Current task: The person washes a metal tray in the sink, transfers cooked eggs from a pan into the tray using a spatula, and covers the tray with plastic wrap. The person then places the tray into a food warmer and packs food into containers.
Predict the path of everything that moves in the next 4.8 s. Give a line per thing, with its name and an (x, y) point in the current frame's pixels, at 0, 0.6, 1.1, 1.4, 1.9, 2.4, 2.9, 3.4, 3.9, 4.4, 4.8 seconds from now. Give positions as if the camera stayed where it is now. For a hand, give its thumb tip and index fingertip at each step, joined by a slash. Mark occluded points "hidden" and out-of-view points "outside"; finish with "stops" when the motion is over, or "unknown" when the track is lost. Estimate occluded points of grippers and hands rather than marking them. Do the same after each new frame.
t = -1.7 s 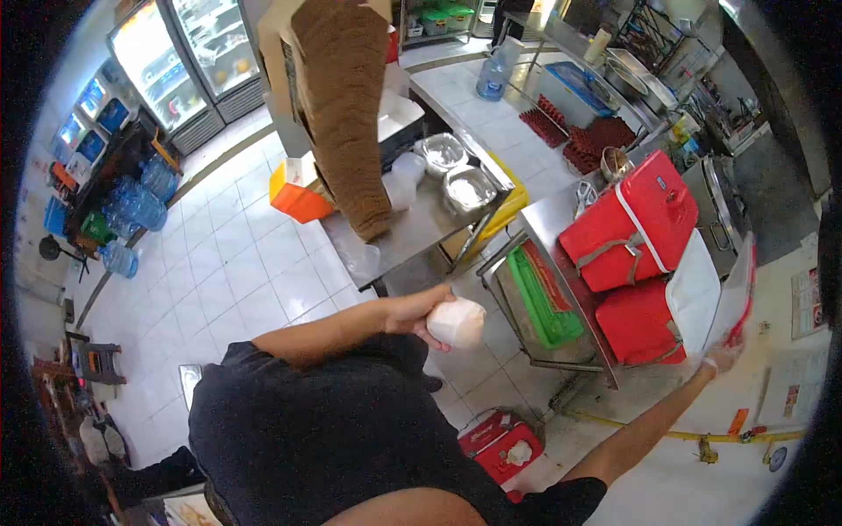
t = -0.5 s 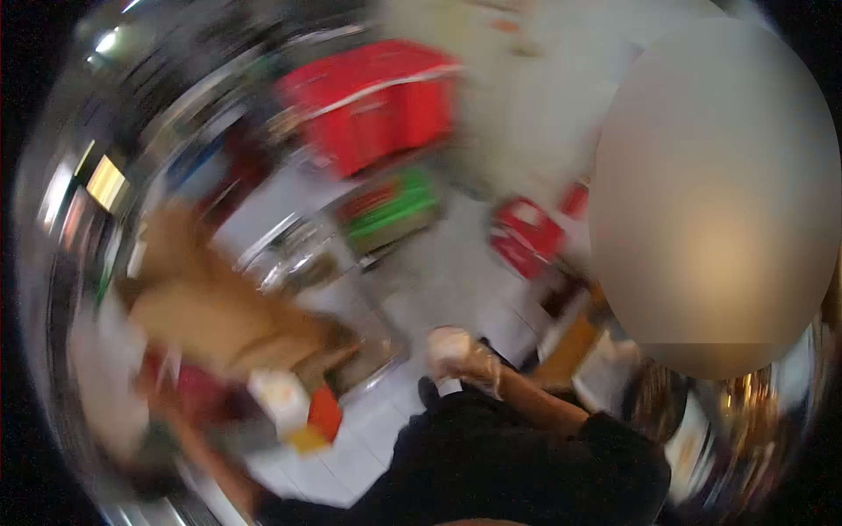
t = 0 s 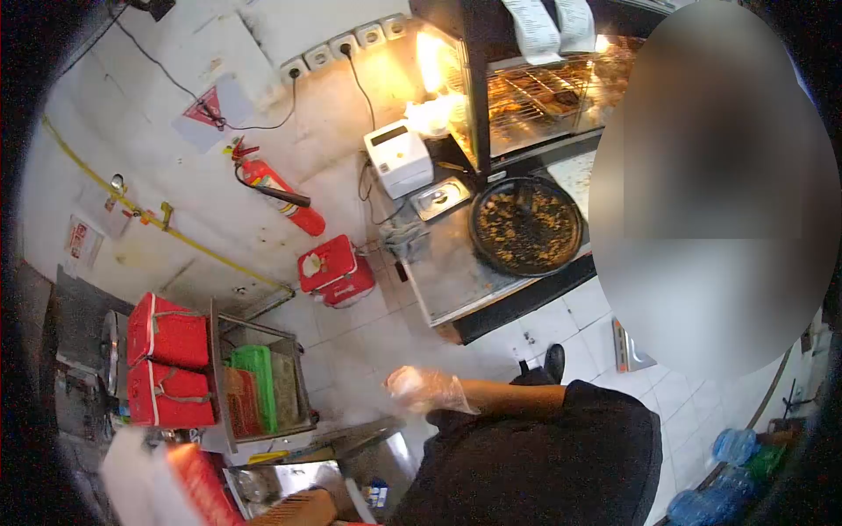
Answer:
wrapped rice ball: (405, 385) (658, 286) (624, 218) (595, 187) (599, 189) (630, 184) (636, 169) stops
red and white takeout box: (168, 484) (614, 260) (587, 189) (584, 184) (566, 203) (623, 183) (644, 171) stops
sliding glass warmer door: hidden (616, 76) (616, 76) (616, 76) (616, 76) (616, 76) (616, 76) (616, 76) (598, 86) (595, 93) (572, 92)
left hand: (267, 500)/(247, 496) (650, 288)/(641, 283) (574, 195)/(567, 191) (575, 195)/(556, 187) (556, 207)/(542, 211) (606, 180)/(592, 179) (595, 145)/(587, 141) (593, 166)/(586, 166) (593, 111)/(580, 104) (570, 81)/(565, 82) (539, 85)/(535, 93)
right hand: (406, 402)/(393, 385) (661, 305)/(648, 277) (621, 220)/(615, 200) (585, 193)/(583, 177) (592, 197)/(573, 189) (641, 170)/(634, 172) (669, 153)/(673, 154) (657, 113)/(661, 110) (644, 93)/(646, 77) (632, 86)/(638, 81) (640, 77)/(640, 71)

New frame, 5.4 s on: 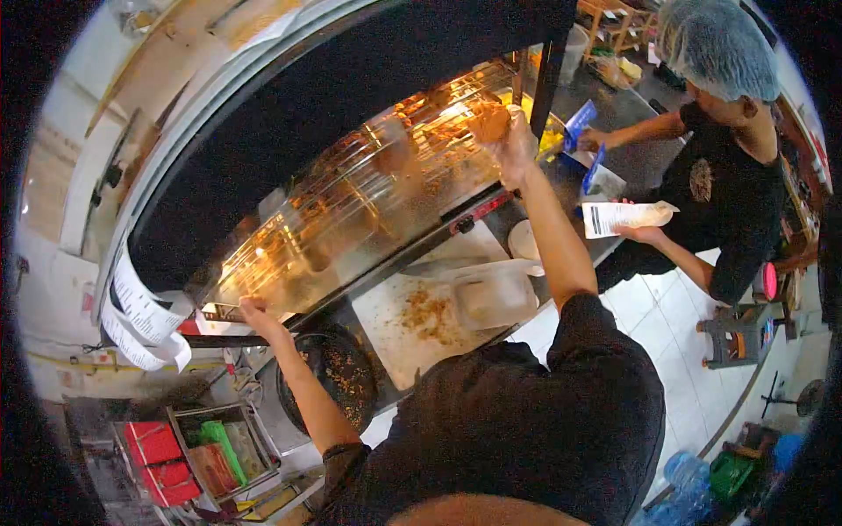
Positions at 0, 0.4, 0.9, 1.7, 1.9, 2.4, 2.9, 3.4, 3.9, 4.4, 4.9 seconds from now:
wrapped rice ball: (476, 302) (476, 302) (476, 302) (476, 302) (476, 302) (476, 302) (476, 302) (476, 302) (476, 302) (463, 306) (451, 310)
red and white takeout box: (495, 296) (495, 296) (495, 296) (481, 295) (472, 301) (472, 301) (472, 301) (472, 301) (472, 301) (471, 291) (470, 304)
fried chicken piece: (489, 124) (517, 294) (486, 299) stops
sliding glass warmer door: (322, 226) (312, 240) stops
printed order receipt: (138, 342) (138, 342) (138, 342) (138, 342) (138, 342) (138, 342) (138, 342) (138, 342) (144, 351) (184, 388) (327, 379)
left hand: (240, 299)/(252, 297) (285, 335)/(287, 331) (438, 313)/(430, 303) (157, 458)/(152, 453) (139, 426)/(132, 415) (131, 396)/(127, 383) (140, 411)/(137, 396) (123, 384)/(122, 365) (121, 363)/(125, 342) (176, 398)/(175, 393) (313, 376)/(311, 363)
right hand: (509, 111)/(494, 111) (516, 272)/(507, 280) (530, 290)/(548, 277) (519, 274)/(515, 265) (526, 260)/(529, 257) (551, 223)/(554, 222) (520, 242)/(543, 216) (516, 236)/(517, 203) (510, 237)/(520, 213) (492, 302)/(503, 287) (510, 299)/(513, 290)

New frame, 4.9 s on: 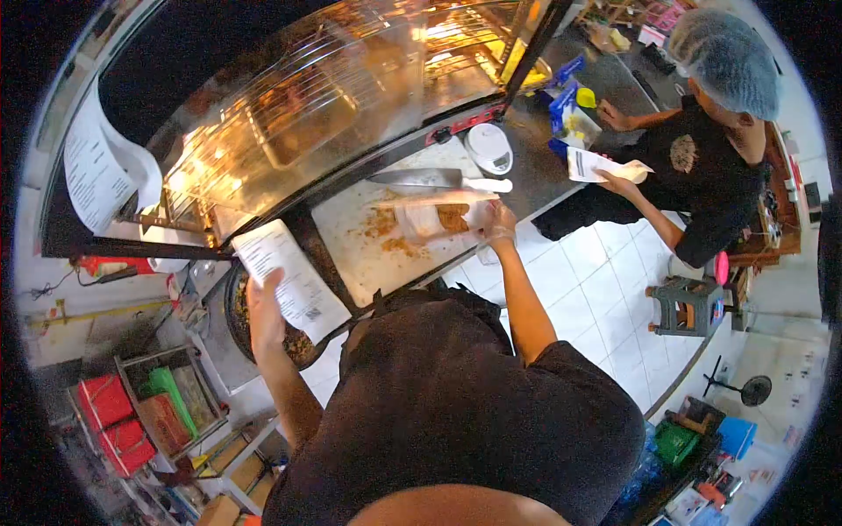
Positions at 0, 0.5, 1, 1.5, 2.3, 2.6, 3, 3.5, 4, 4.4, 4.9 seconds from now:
wrapped rice ball: (421, 220) (512, 204) hidden hidden (530, 192) (530, 192) hidden hidden hidden hidden hidden
red and white takeout box: (441, 216) (531, 208) (548, 160) (540, 176) (540, 176) (540, 176) (540, 176) hidden hidden hidden hidden
fried chicken piece: (453, 217) (538, 208) (545, 165) (545, 169) (546, 176) (546, 176) hidden hidden hidden hidden hidden
printed order receipt: (289, 280) (400, 180) (447, 189) (548, 138) (551, 131) (551, 131) hidden hidden hidden hidden hidden
left hand: (277, 270)/(275, 258) (411, 184)/(405, 166) (476, 192)/(472, 184) (560, 134)/(547, 102) (435, 212)/(419, 191) (341, 439)/(339, 448) (414, 442)/(426, 428) outside outside outside outside
right hand: (483, 212)/(487, 204) (571, 209)/(572, 205) (550, 178)/(544, 165) (548, 110)/(551, 114) (606, 141)/(605, 136) (619, 150)/(605, 142) (513, 182)/(514, 160) (347, 416)/(345, 409) (249, 503)/(247, 499) outside outside

